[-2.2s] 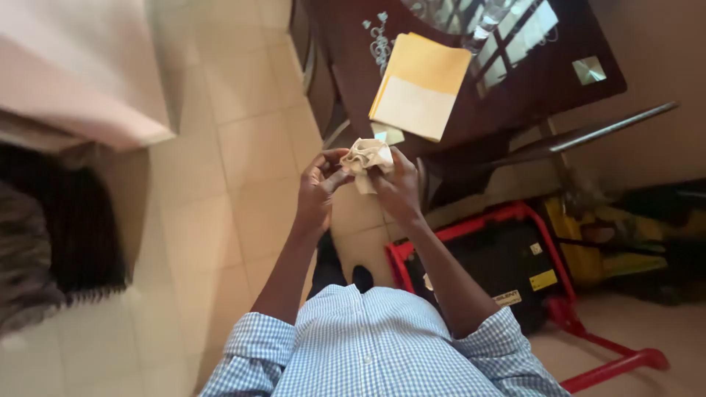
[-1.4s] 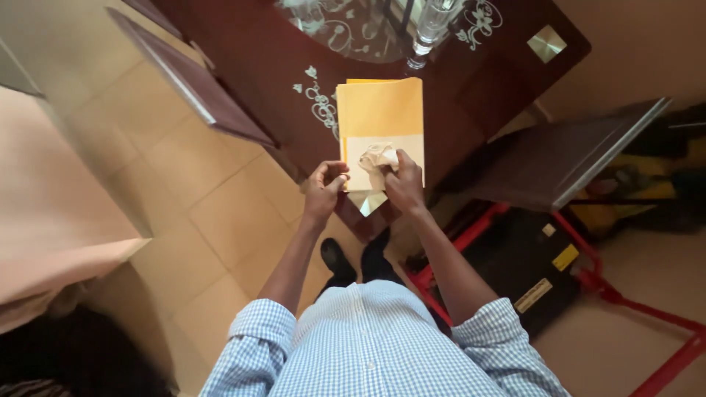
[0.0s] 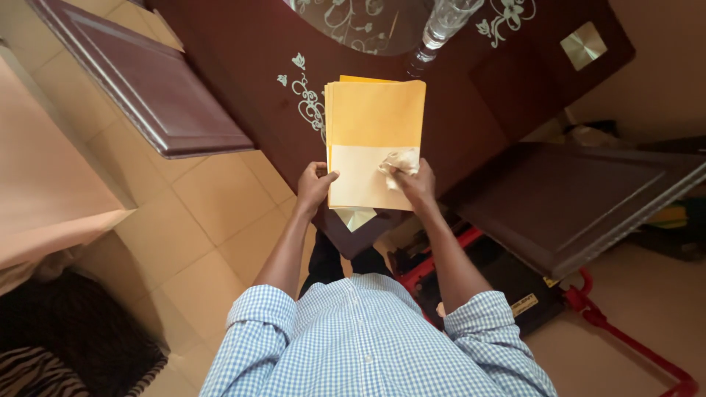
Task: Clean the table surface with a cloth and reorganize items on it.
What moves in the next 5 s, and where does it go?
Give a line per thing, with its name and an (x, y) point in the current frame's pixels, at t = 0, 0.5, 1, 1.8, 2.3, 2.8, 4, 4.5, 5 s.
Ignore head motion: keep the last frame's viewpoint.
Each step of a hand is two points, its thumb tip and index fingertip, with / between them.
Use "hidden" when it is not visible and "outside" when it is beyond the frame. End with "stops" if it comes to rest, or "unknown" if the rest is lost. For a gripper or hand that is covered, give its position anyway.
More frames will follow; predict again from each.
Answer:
crumpled cream cloth: (400, 164) (393, 155) (374, 102) (330, 49) (321, 53) (347, 66) (343, 213) (336, 220) (328, 224)
yellow and cream paper stack: (375, 143) (366, 136) (355, 77) (336, 27) (331, 30) (311, 46) stops
left hand: (338, 172)/(329, 166) (336, 172)/(324, 165) (287, 109)/(281, 91) (281, 39)/(266, 20) (264, 47)/(256, 36) (317, 62)/(321, 56) (333, 206)/(341, 185) (309, 236)/(330, 212) (324, 235)/(329, 211)
right hand: (391, 169)/(403, 163) (386, 162)/(392, 146) (363, 107)/(374, 90) (323, 48)/(332, 39) (317, 58)/(322, 55) (344, 71)/(355, 66) (330, 227)/(336, 210) (339, 236)/(338, 218) (307, 237)/(327, 217)

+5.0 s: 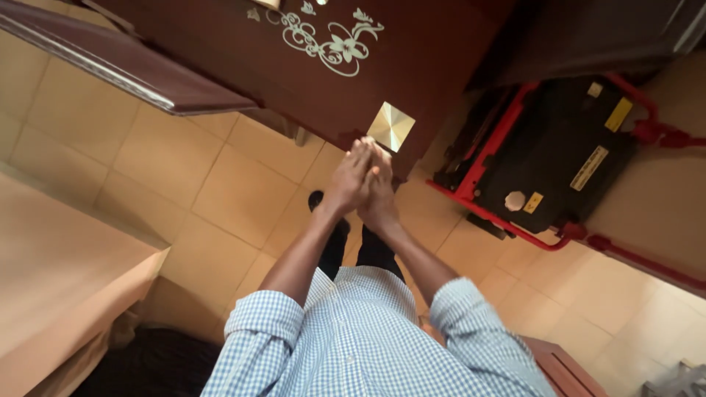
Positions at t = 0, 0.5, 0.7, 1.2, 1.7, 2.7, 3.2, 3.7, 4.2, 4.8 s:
crumpled cream cloth: (375, 152) (364, 126) (347, 106) (336, 105) (353, 74) (316, 33) (361, 49) (378, 58) (396, 28) outside
left hand: (375, 168)/(368, 142) (355, 153)/(349, 133) (358, 151)/(350, 129) (342, 125)/(331, 111) (321, 112)/(313, 97) (318, 108)/(301, 94) (366, 86)/(351, 63) (352, 84)/(350, 43) (365, 67)/(360, 14) (360, 67)/(353, 7)
right hand: (360, 177)/(371, 144) (348, 155)/(363, 125) (345, 141)/(338, 109) (326, 152)/(333, 110) (334, 103)/(352, 61) (310, 67)/(312, 29) (349, 97)/(350, 53) (365, 91)/(372, 54) (376, 60)/(390, 18) outside

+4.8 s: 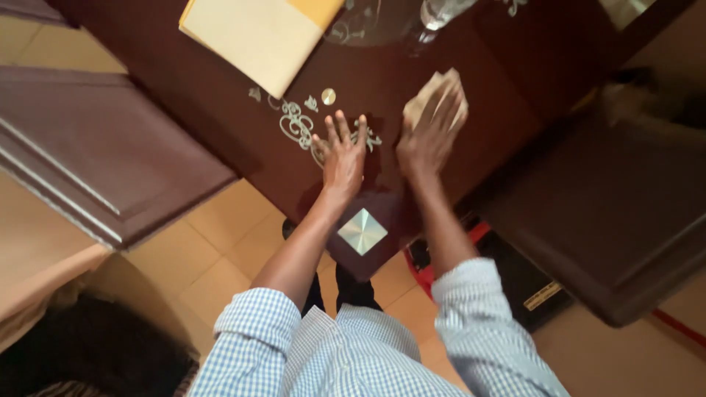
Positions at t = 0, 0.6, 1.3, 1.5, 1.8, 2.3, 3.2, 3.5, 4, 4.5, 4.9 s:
crumpled cream cloth: (437, 99) (396, 64) (452, 138) (414, 176) (411, 167) (420, 229) (376, 218) (344, 182) (382, 156) (470, 160) (347, 225)
left hand: (353, 168)/(360, 118) (359, 182)/(353, 115) (363, 184)/(356, 125) (364, 183)/(358, 125) (358, 200)/(375, 169) (348, 226)/(379, 200) (358, 212)/(368, 198) (344, 203)/(363, 185) (343, 174)/(369, 158) (334, 165)/(349, 153) (327, 205)/(357, 184)
right hand: (403, 118)/(437, 90) (379, 98)/(388, 52) (426, 151)/(459, 129) (394, 197)/(427, 170) (402, 191)/(407, 158) (403, 246)/(423, 230) (366, 239)/(379, 218) (327, 224)/(343, 193) (363, 182)/(376, 160) (449, 168)/(470, 144) (309, 228)/(337, 199)

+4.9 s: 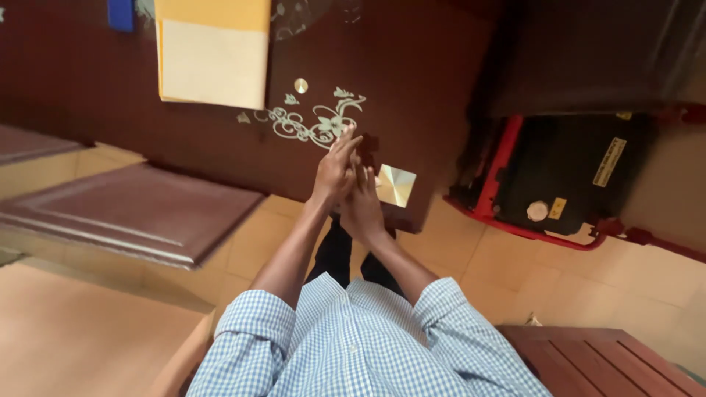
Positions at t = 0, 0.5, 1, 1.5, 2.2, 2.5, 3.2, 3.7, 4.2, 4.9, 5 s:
crumpled cream cloth: (368, 176) (447, 132) (407, 194) (341, 191) (392, 138) (354, 145) (403, 65) outside outside outside outside
left hand: (342, 169)/(358, 136) (372, 217)/(390, 186) (374, 234)/(387, 205) (338, 221)/(339, 199) (334, 187)/(334, 168) (357, 170)/(353, 149) (414, 84)/(403, 60) (408, 69)/(401, 51) (397, 64)/(393, 45) (362, 53)/(357, 32) (361, 51)/(355, 31)
right hand: (338, 197)/(347, 157) (437, 156)/(438, 127) (399, 223)/(395, 197) (329, 225)/(336, 194) (359, 167)/(375, 134) (347, 190)/(353, 146) (387, 127)/(398, 71) (419, 36)/outside (423, 15)/outside (392, 4)/outside outside

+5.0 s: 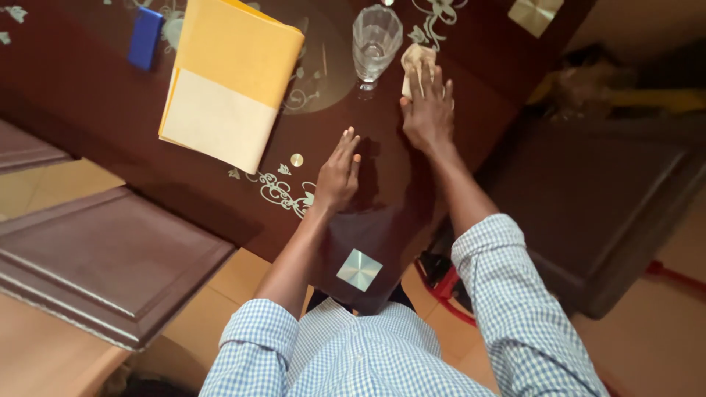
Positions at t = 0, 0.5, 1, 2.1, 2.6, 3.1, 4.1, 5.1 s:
crumpled cream cloth: (419, 68) (404, 92) (410, 67) (375, 42) (382, 88) (327, 101) (337, 88) (282, 207)
clear drinking glass: (375, 45) (375, 45) (373, 50) (309, 40) (345, 42) (361, 39) (371, 47) (371, 47)
left hand: (357, 156)/(357, 135) (361, 136)/(350, 115) (399, 75)/(350, 38) (345, 61)/(314, 38) (374, 66)/(339, 32) (385, 64)/(349, 32) (345, 102)/(319, 57) (238, 209)/(247, 194)
right hand: (401, 101)/(411, 69) (391, 122)/(399, 92) (391, 105)/(399, 69) (357, 76)/(368, 40) (370, 122)/(378, 87) (334, 147)/(328, 116) (329, 136)/(317, 107) (278, 240)/(275, 204)

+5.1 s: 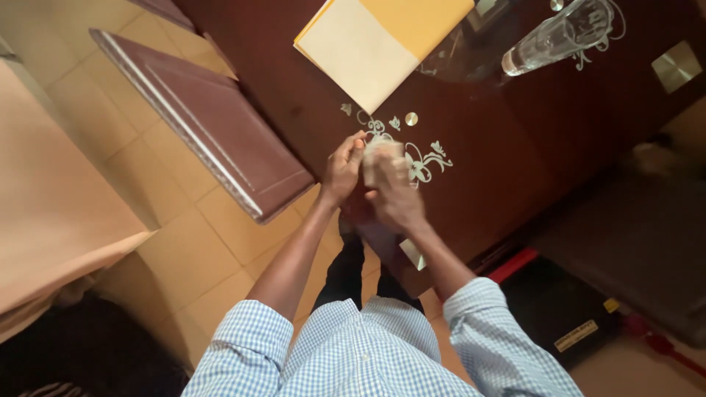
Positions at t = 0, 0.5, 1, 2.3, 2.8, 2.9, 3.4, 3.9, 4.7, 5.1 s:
crumpled cream cloth: (384, 160) (332, 149) (469, 136) (560, 126) (596, 122) (591, 98) (590, 90) (611, 84) (607, 60) (606, 96)
left hand: (361, 141)/(363, 133) (346, 165)/(337, 144) (405, 170)/(401, 150) (533, 135)/(543, 115) (541, 128)/(564, 98) (532, 120)/(559, 93) (532, 114)/(576, 75) (529, 130)/(587, 68) (519, 132)/(553, 76) (521, 133)/(555, 77)
right hand: (368, 190)/(377, 156) (325, 191)/(324, 155) (443, 154)/(464, 129) (523, 141)/(556, 121) (562, 127)/(589, 114) (561, 118)/(578, 93) (567, 117)/(589, 82) (581, 117)/(610, 79) (590, 97)/(600, 49) (583, 120)/(603, 87)

